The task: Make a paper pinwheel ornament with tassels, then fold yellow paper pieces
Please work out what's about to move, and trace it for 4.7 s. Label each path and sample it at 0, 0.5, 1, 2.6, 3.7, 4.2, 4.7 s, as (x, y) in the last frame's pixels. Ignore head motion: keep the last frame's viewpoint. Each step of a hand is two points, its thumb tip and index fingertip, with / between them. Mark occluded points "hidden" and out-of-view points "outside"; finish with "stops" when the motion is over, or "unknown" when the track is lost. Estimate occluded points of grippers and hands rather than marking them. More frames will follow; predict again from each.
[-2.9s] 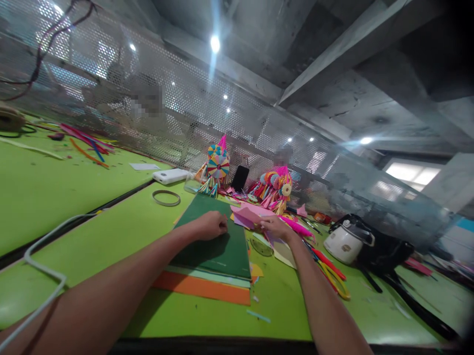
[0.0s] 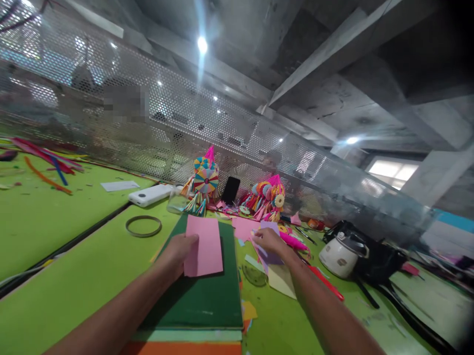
long lavender paper sheet: (270, 240) (267, 231) (270, 231) (268, 250) (262, 252) stops
pale yellow paper sheet: (281, 279) (273, 264) (266, 251) (287, 283) (287, 283) (286, 278) (283, 272)
left hand: (204, 239)/(203, 240) (205, 252)/(205, 238) (213, 246)/(211, 243) (220, 249)/(217, 249) (217, 257)/(217, 263) stops
right hand: (256, 239)/(256, 239) (267, 252)/(264, 250) (275, 242)/(272, 250) (268, 232)/(269, 228) (268, 259)/(271, 261) unknown

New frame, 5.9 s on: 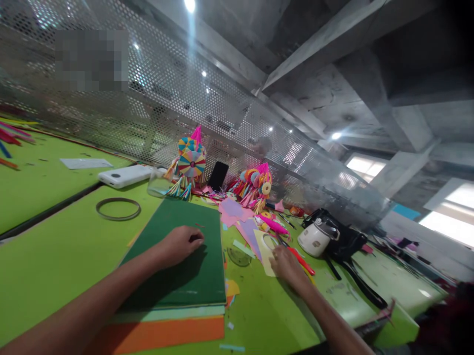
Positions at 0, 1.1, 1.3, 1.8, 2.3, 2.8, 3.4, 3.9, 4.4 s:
pink paper sheet: hidden hidden hidden hidden hidden (281, 257) (232, 208) (218, 233) (200, 264)
long lavender paper sheet: (250, 237) (250, 237) (250, 237) (251, 231) hidden hidden hidden (212, 210) (210, 223)
pale yellow paper sheet: (267, 252) (272, 245) (246, 240) (199, 245) (197, 244) (197, 244) (193, 230) (193, 220) (188, 190)
golden yellow paper stack: hidden hidden hidden hidden (251, 230) (268, 225) (218, 210) (201, 191) (218, 177)
left hand: (203, 242)/(203, 247) (219, 236)/(212, 245) (223, 232)/(227, 248) (209, 231)/(207, 241) (209, 231)/(207, 242) (208, 231)/(206, 242) (201, 220)/(204, 222) (214, 229)/(223, 226) unknown

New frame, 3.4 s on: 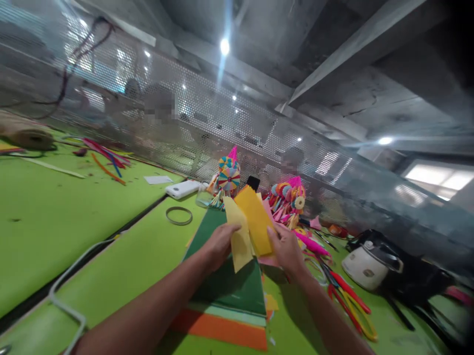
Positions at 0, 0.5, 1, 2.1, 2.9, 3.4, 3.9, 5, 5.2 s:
pink paper sheet: (269, 219) (257, 241) (243, 267) hidden hidden hidden hidden hidden hidden
long lavender paper sheet: hidden (251, 219) (249, 231) (241, 222) (230, 236) (230, 238) hidden (241, 242) (246, 242)
pale yellow paper sheet: (238, 235) (238, 227) (233, 200) hidden hidden hidden hidden hidden hidden
golden yellow paper stack: (256, 220) (242, 202) (256, 189) hidden (234, 268) (234, 271) hidden (243, 285) (247, 287)
left hand: (243, 227)/(244, 229) (255, 236)/(262, 234) unknown
right hand: (269, 228)/(263, 231) (253, 246)/(245, 240) (262, 224)/(257, 215) (258, 235)/(256, 217) (271, 237)/(266, 234) (263, 226)/(260, 225) (263, 225)/(265, 224) (253, 242)/(248, 243) (259, 241)/(251, 245)

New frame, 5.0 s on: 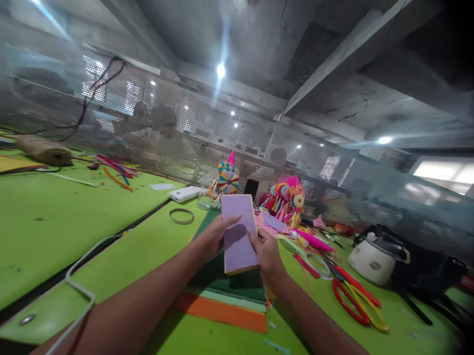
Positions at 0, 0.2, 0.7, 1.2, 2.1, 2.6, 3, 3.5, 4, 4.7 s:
pink paper sheet: hidden hidden hidden hidden hidden hidden (234, 241) hidden hidden (225, 214)
long lavender paper sheet: (238, 233) (244, 233) (242, 232) (233, 232) (231, 205) (236, 211) (247, 220) (249, 230) (250, 236) (241, 254)
golden yellow paper stack: (241, 271) (245, 272) (237, 268) (234, 259) (240, 237) (234, 246) (229, 250) (230, 252) (231, 243) (217, 234)
left hand: (243, 217)/(245, 216) (247, 225)/(255, 227) (247, 226)/(257, 230) (237, 214)/(245, 228) (228, 208)/(241, 218) (234, 213)/(245, 225) (243, 214)/(255, 229) (251, 220)/(260, 232) (251, 227)/(258, 234) (231, 208)/(228, 211)
right hand: (249, 231)/(246, 234) (254, 229)/(249, 236) (252, 232)/(244, 242) (246, 238)/(244, 242) (250, 237)/(248, 242) (242, 246)/(238, 252) (259, 226)/(258, 237) (266, 224)/(268, 236) (264, 227)/(267, 241) (256, 233)/(261, 245)

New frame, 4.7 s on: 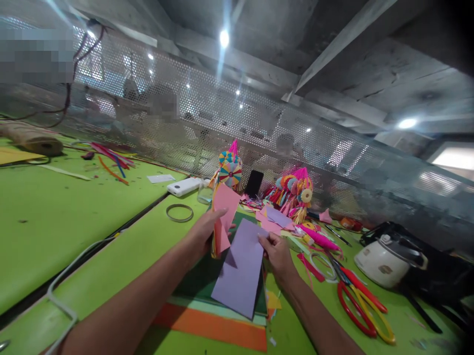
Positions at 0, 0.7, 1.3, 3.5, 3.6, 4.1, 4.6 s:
pink paper sheet: (224, 215) (246, 239) (242, 237) (246, 249) (255, 253) (248, 238) (245, 268)
long lavender paper sheet: (241, 267) (240, 290) stops
pale yellow paper sheet: hidden hidden hidden (255, 282) (248, 220) (240, 210) (230, 212)
golden yellow paper stack: (216, 237) (221, 261) (219, 265) (240, 212) (236, 222) (229, 212) (218, 202)
left hand: (230, 209)/(228, 210) (253, 232)/(258, 240) (241, 215)/(252, 228) (249, 224)/(251, 229) (248, 227)/(252, 227) (243, 229)/(246, 222) (230, 211)/(230, 204)
right hand: (258, 236)/(263, 248) (262, 225)/(267, 242) (265, 225)/(262, 241) (270, 224)/(261, 226) (270, 224)/(260, 225) (274, 223)/(269, 225) (255, 237)/(262, 249)

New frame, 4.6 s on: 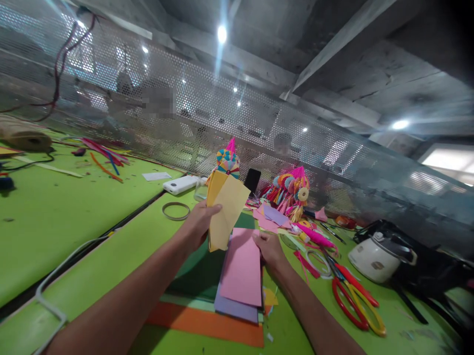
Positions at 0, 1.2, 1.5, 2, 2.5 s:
pink paper sheet: (242, 266) (252, 276) stops
pale yellow paper sheet: (228, 210) (232, 260) (231, 277) stops
golden yellow paper stack: (216, 200) (216, 209) (232, 234) (238, 238) (236, 239)
left hand: (228, 209)/(228, 203) (222, 199)/(224, 202) (238, 212)/(248, 227) (237, 212)/(249, 228) (235, 211)/(250, 229)
right hand: (252, 235)/(259, 247) (249, 238)/(260, 250) (254, 224)/(254, 239) (257, 228)/(255, 243) (256, 229)/(256, 242)

